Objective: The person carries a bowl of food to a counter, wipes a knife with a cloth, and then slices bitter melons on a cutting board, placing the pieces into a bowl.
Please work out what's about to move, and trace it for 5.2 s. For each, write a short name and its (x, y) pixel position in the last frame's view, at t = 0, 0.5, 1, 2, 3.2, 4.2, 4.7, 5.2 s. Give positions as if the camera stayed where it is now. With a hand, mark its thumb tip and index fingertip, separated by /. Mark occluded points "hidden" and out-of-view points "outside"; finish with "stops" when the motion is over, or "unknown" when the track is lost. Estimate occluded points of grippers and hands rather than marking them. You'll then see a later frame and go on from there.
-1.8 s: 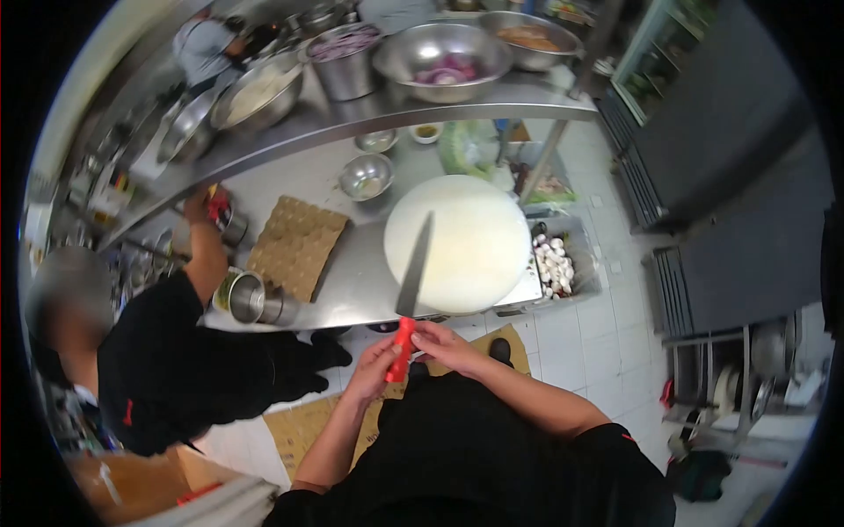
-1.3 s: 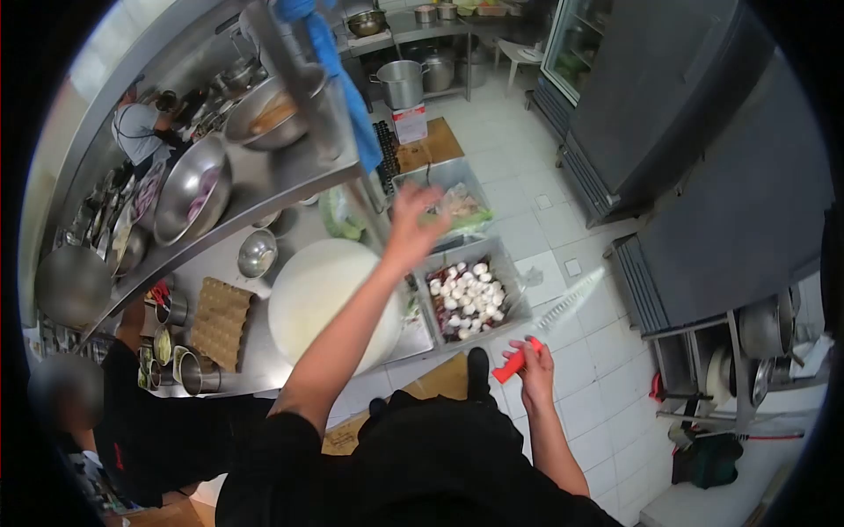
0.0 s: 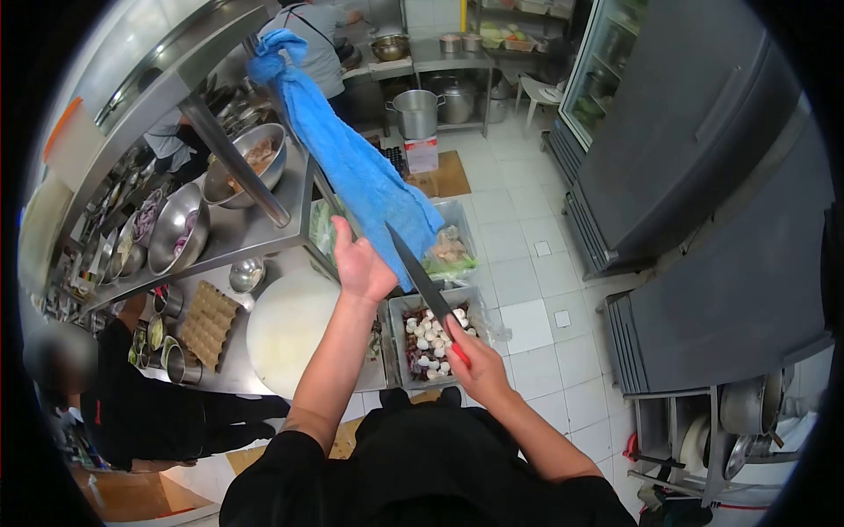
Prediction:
red-handled chef's knife: (430, 294) (401, 254) (492, 383) (439, 406) (424, 392) (294, 384) (274, 395) (260, 406)
blue cloth: (356, 171) (341, 187) (338, 193) (319, 45) (319, 45) hidden hidden hidden
deep straight-sided steel bowl: (183, 365) (183, 365) (183, 365) (226, 361) hidden (233, 361) stops
clear plastic bag of green vegetables: (323, 227) (323, 227) (323, 227) (323, 227) (278, 274) (260, 334) (258, 335) (252, 343)
left hand: (332, 216)/(397, 201) (311, 237)/(381, 220) (343, 304)/(358, 285) (234, 386)/(232, 385) (269, 249)/(273, 244) (247, 335)/(244, 326) (235, 338)/(234, 329) (217, 339)/(216, 331)
right hand: (449, 347)/(451, 313) (413, 273)/(415, 286) (497, 399)/(498, 413) (437, 426)/(438, 439) (438, 417)/(443, 417) (297, 392)/(304, 392) (268, 389)/(271, 389) (261, 410)/(263, 409)

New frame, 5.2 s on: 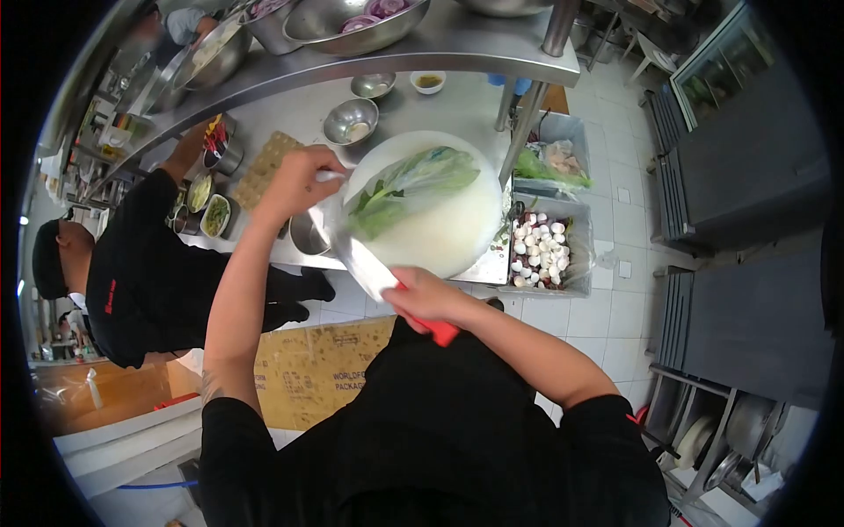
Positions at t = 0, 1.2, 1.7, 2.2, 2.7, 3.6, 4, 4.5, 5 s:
red-handled chef's knife: (380, 282) (566, 302) (521, 276) (536, 335) (564, 335) (513, 265) (494, 245) (414, 269) (445, 262)
clear plastic bag of green vegetables: (406, 191) (418, 186) (418, 179) (453, 119) (462, 130) (450, 111) stops
long curved green bitter melon: hidden hidden hidden hidden hidden (413, 201) (432, 187) (425, 194) (425, 194)
left hand: (336, 181)/(336, 170) (403, 226)/(403, 219) (409, 218)/(400, 174) (447, 132)/(438, 111) (445, 116)/(439, 106) (382, 180)/(384, 169) (396, 208)/(398, 193) (307, 230)/(309, 223) (298, 222)/(302, 215)
right hand: (384, 288)/(381, 287) (582, 332)/(589, 340) (529, 308)/(535, 317) (529, 362)/(530, 372) (560, 362)/(562, 376) (529, 295)/(533, 299) (487, 269)/(487, 269) (443, 293)/(429, 272) (425, 297)/(406, 280)

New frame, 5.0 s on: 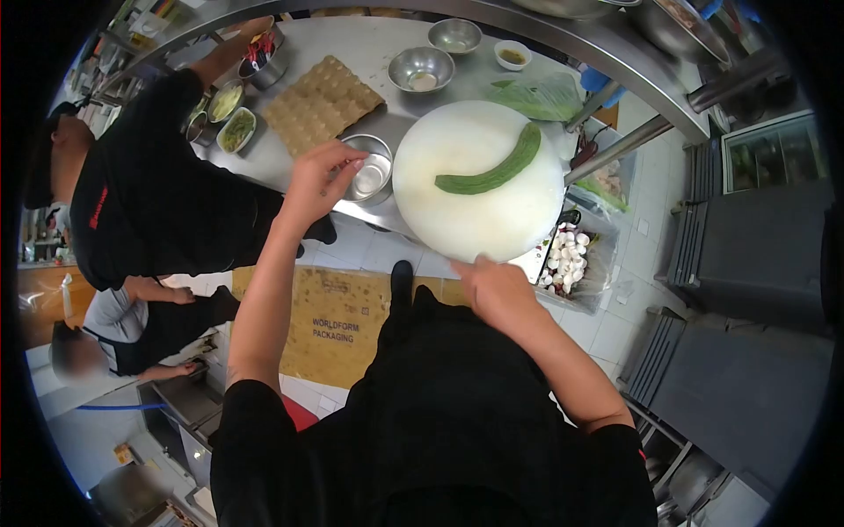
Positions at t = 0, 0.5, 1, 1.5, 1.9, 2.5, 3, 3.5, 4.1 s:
red-handled chef's knife: (501, 253) (531, 254) (487, 189) (482, 203) (475, 219) (472, 243) (472, 250) (474, 273) (526, 275)
left hand: (357, 164)/(363, 157) (459, 195)/(460, 177) (449, 187)/(449, 185) (442, 185)/(447, 185) (444, 182)/(447, 181) (452, 198)/(449, 195) (453, 206)/(450, 201) (454, 207)/(451, 203) (458, 207)/(461, 188)
right hand: (475, 285)/(458, 262) (527, 261)/(522, 266) (481, 190)/(483, 200) (477, 203)/(482, 215) (472, 222)/(479, 235) (468, 248)/(476, 262) (468, 254)/(477, 268) (469, 274)/(475, 285) (517, 288)/(518, 292)

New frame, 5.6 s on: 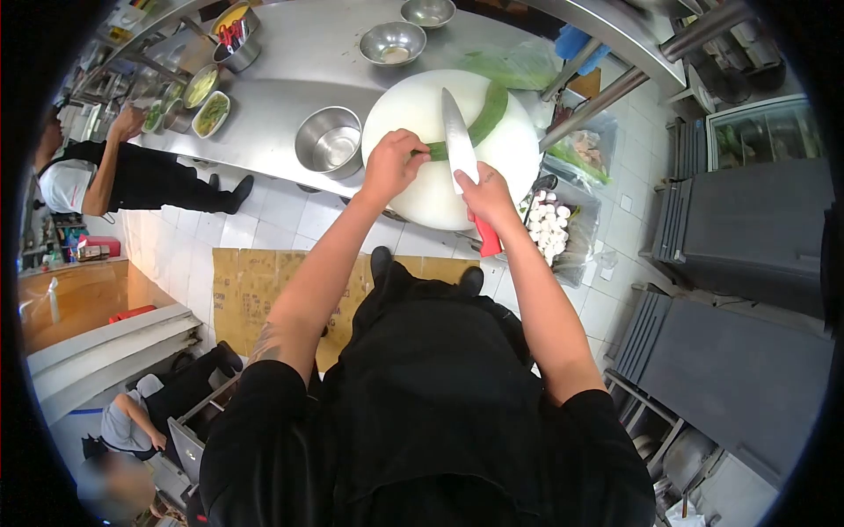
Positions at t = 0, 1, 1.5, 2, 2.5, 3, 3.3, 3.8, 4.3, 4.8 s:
red-handled chef's knife: (466, 170) (454, 201) (499, 255) (472, 171) (467, 169) (454, 219) (499, 256) (471, 165) (465, 179) (492, 259)
left hand: (425, 158)/(423, 150) (419, 152)/(423, 150) (435, 156)/(437, 145) (429, 152)/(431, 146) (424, 150)/(429, 150) (423, 150)/(428, 149) (435, 152)/(438, 140) (427, 151)/(429, 146) (423, 149)/(428, 148) (437, 151)/(440, 137)
right hand: (457, 173)/(462, 179) (446, 204)/(455, 215) (495, 261)/(497, 266) (464, 174)/(468, 181) (457, 169)/(462, 178) (447, 220)/(457, 229) (492, 259)/(495, 263) (462, 167)/(467, 175) (456, 181)/(464, 190) (491, 265)/(492, 267)

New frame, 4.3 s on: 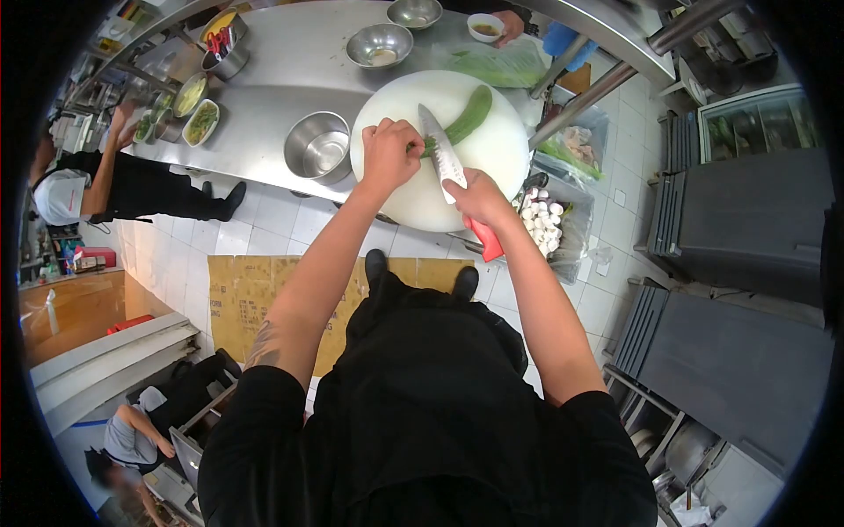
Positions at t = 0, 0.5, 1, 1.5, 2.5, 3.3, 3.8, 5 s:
red-handled chef's knife: (454, 180) (484, 260) (463, 166) (455, 188) (462, 161) (503, 227) (468, 160) (476, 157)
long curved green bitter melon: (455, 132) (453, 136) (445, 137) (444, 136) (438, 142) stops
left hand: (411, 152)/(416, 150) (425, 153)/(428, 139) (416, 149)/(419, 145) (415, 148)/(418, 146) (415, 151)/(419, 147) (428, 155)/(434, 136) (421, 149)/(427, 146) (433, 148)/(436, 147)
right hand: (445, 183)/(453, 192) (483, 266)/(485, 268) (454, 169)/(460, 177) (447, 192)/(459, 201) (453, 162)/(462, 172) (493, 232)/(497, 238) (458, 160)/(466, 169) (466, 155)/(473, 165)

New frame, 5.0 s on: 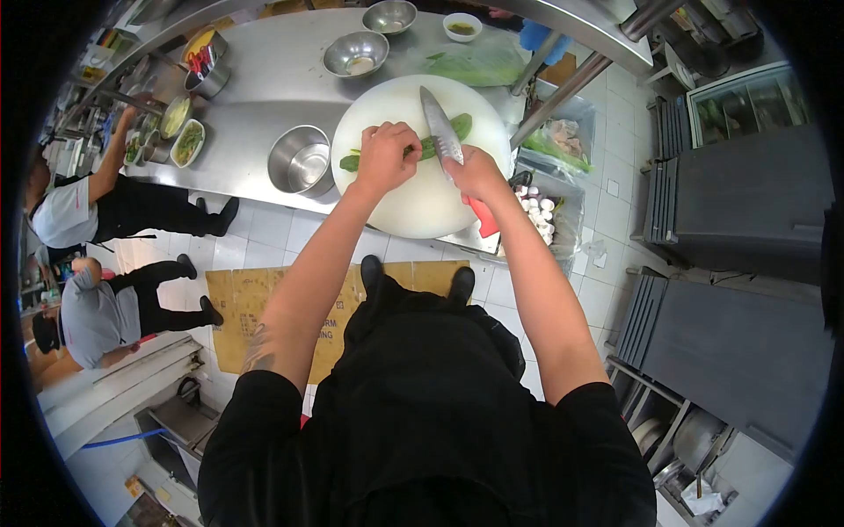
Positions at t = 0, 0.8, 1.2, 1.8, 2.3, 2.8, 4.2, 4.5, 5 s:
red-handled chef's knife: (455, 161) (494, 231) (466, 163) (480, 273) (473, 170) (464, 231) (489, 283) (500, 213) (482, 192)
left hand: (411, 154)/(414, 153) (427, 161)/(432, 143) (421, 157)/(426, 154) (431, 157)/(437, 145) (430, 159)/(433, 156) (428, 156)/(432, 154) (442, 160)/(452, 149) (444, 162)/(451, 147) (442, 160)/(445, 159)
right hand: (444, 160)/(453, 169) (486, 234)/(490, 238) (456, 163)/(464, 175) (478, 274)/(484, 278) (465, 170)/(473, 181) (459, 231)/(471, 237) (485, 288)/(487, 288) (493, 217)/(498, 222) (472, 193)/(478, 203)

